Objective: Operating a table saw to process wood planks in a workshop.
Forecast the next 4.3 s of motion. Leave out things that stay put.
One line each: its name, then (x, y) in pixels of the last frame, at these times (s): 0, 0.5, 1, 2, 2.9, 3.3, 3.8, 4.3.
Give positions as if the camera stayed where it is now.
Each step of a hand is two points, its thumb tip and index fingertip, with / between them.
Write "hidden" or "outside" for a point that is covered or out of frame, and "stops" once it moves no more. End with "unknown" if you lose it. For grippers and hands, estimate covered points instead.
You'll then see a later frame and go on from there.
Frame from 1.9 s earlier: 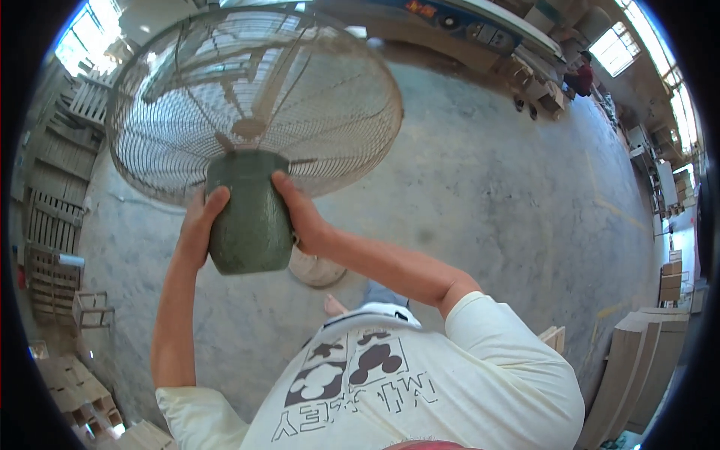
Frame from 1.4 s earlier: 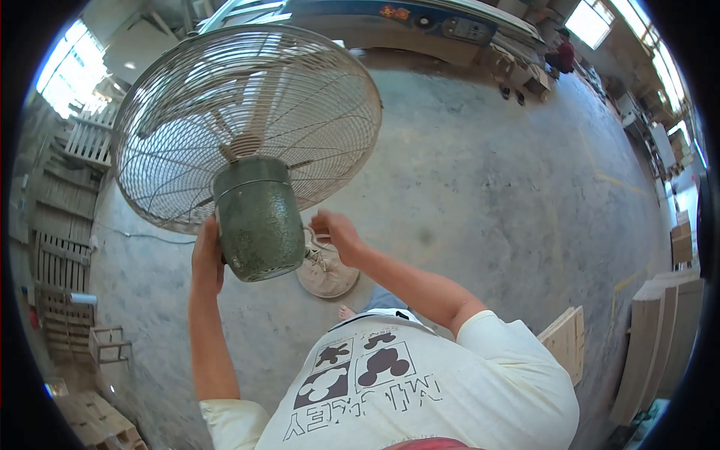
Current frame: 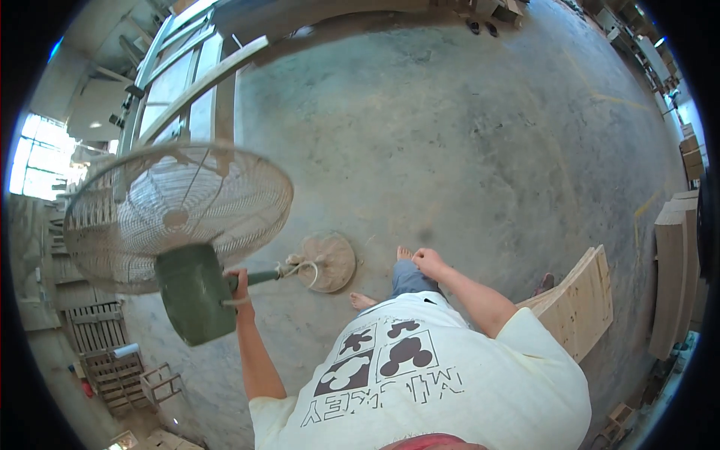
left hand: (245, 273)/(240, 273) (310, 305)/(313, 305) (345, 207)/(347, 208) (354, 93)/(352, 98) (322, 8)/(320, 10) outside outside outside
right hand: (415, 260)/(416, 262) (438, 208)/(439, 211) (456, 141)/(458, 146) (450, 40)/(449, 44) outside outside outside outside

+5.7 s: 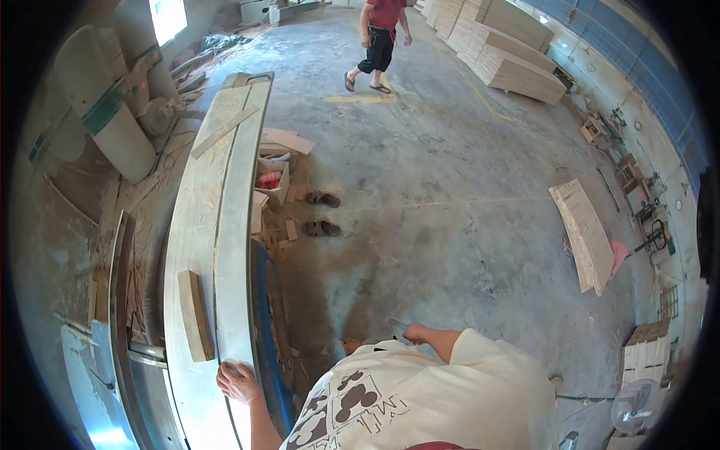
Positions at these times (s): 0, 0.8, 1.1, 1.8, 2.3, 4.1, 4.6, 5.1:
metal sliding saw table: (219, 332) (214, 327) (211, 339) (209, 337) (208, 323) (225, 353) (237, 393) (243, 415)
left hand: (238, 366)/(222, 366) (266, 386)/(245, 374) (261, 379)/(244, 366) (262, 356)/(247, 341) (261, 339)/(246, 323) (232, 311)/(216, 304) (210, 365)/(196, 364) (207, 392)/(194, 394)
right hand: (403, 336)/(408, 341) (382, 318)/(388, 323) (350, 305)/(360, 312) (247, 280)/(261, 280) (247, 264)/(260, 265) (259, 217)/(275, 222) (260, 200)/(275, 207) (251, 215)/(263, 214)

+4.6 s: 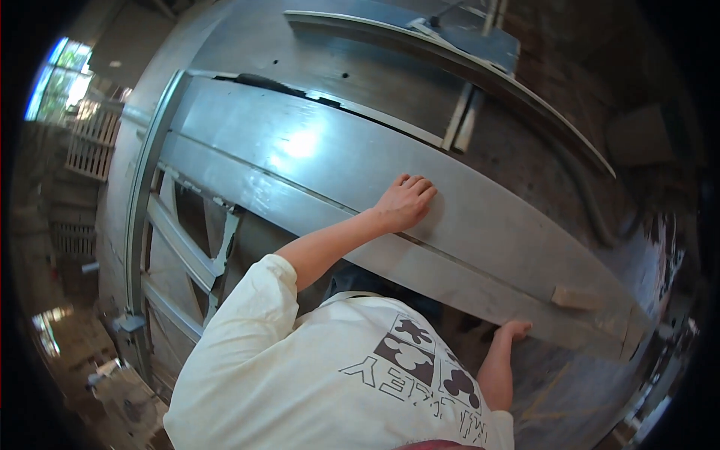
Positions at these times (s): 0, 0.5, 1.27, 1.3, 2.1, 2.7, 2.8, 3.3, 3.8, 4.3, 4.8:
metal sliding saw table: (377, 202) (349, 194) (352, 177) stops
rip fence with blue base: (467, 62) (467, 62) (418, 42) (419, 45) (425, 57) (405, 96) (403, 97) (414, 102) (387, 89) (400, 98) (402, 104)
left hand: (423, 207)/(431, 188) (394, 178)/(396, 158) (386, 110)/(396, 87) (382, 91)/(390, 67) (347, 37)/(345, 29) (328, 72)/(325, 58) (328, 74)/(327, 59) (388, 130)/(389, 109) (350, 87)/(350, 69) (336, 74)/(333, 61) (330, 77)/(332, 63)
right hand: (531, 318)/(517, 321) (526, 310)/(519, 319) (496, 90)/(507, 68) (498, 91)/(508, 68) (502, 111)/(505, 89) (497, 144)/(501, 116) (496, 144)/(500, 116) (496, 141)/(500, 114) (499, 147)/(502, 118) (494, 151)/(497, 121) (498, 154)/(497, 123)

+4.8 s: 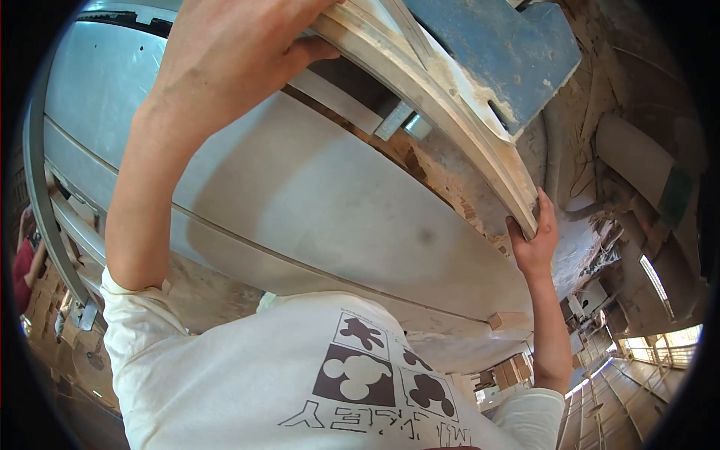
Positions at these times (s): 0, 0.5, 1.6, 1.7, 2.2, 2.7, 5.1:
rip fence with blue base: (433, 96) (430, 93) (446, 73) (441, 83) (429, 93) (434, 87) (334, 76)
left hand: (307, 34)/(326, 2) (323, 34)/(335, 3) (353, 86)/(356, 43) (332, 26)/outside (281, 43)/(280, 8) (289, 40)/(287, 3) outside
right hand: (516, 221)/(540, 189) (515, 221)/(543, 190) (517, 218)/(543, 191) (517, 216)/(543, 188) (509, 222)/(535, 194) (513, 221)/(540, 193) (450, 78)/(440, 73)

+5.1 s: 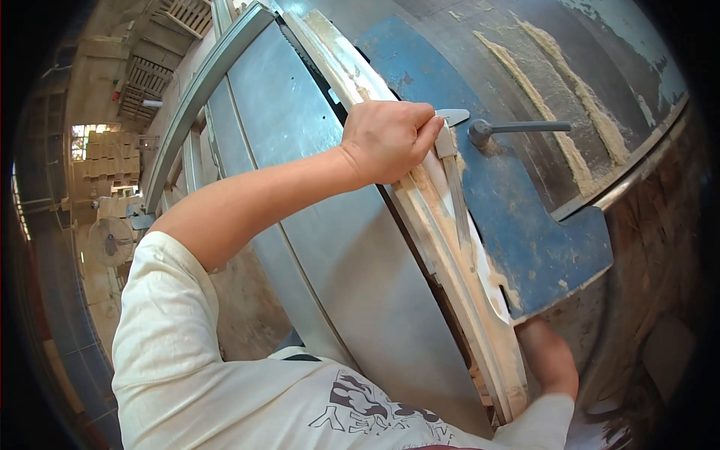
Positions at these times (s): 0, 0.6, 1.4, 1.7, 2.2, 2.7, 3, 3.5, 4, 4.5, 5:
rip fence with blue base: (439, 219) (461, 218) (508, 238) (538, 223) stops
blue-gray metal flip stop: (142, 222) (142, 222) (142, 222) (142, 222) (142, 222) (142, 222) (155, 219) (122, 216) hidden hidden hidden
left hand: (440, 120)/(419, 132) (451, 126)/(440, 134) (474, 125)/(467, 121) (379, 278)/(393, 268) (228, 273)/(217, 256) (177, 212)/(169, 217) (161, 223)/(164, 227) (203, 231)/(201, 223) (255, 271)/(260, 263) (297, 340)/(302, 335) (339, 375)/(349, 375)
right hand: (526, 261)/(522, 253) (569, 291)/(564, 287) (382, 398)/(400, 403) (391, 402)/(410, 408) (379, 385)/(393, 386) (312, 264)/(307, 243) (317, 271)/(309, 245) (308, 272)/(301, 252) (297, 266)/(296, 254) (347, 405)/(347, 403) (296, 366)/(299, 362)

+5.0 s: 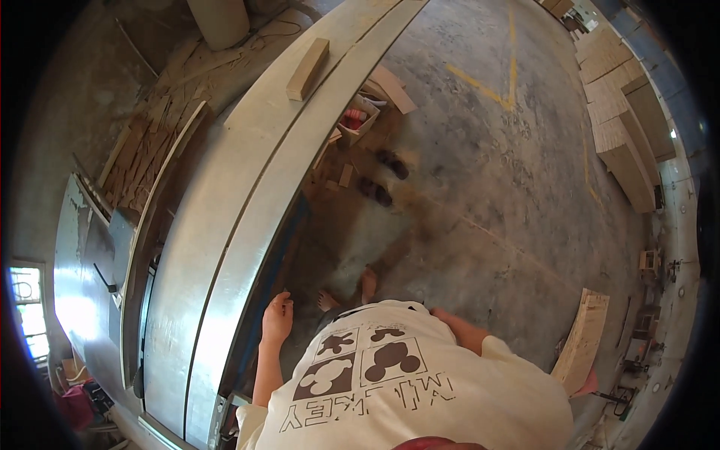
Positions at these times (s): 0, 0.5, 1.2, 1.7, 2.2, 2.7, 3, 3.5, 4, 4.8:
thin flat wood strip: hidden hidden hidden hidden (384, 6) outside (364, 39) (397, 6) (353, 235) (283, 357)
left hand: (289, 303)/(287, 295) (311, 293)/(309, 284) (335, 117)/(317, 100) (358, 77)/(352, 70) (354, 87)/(346, 77) (357, 81)/(347, 71) (356, 78)/(347, 67) (374, 89)/(365, 86) (342, 249)/(336, 245) (285, 358)/(289, 354)
right hand: (425, 317)/(423, 316) (450, 262)/(448, 263) (449, 181)/(450, 184) (445, 76)/(448, 79) (413, 6)/outside (410, 2)/(412, 1) (393, 33)/(398, 34) (418, 14)/(419, 19) (377, 193)/(368, 195) (305, 259)/(311, 263)

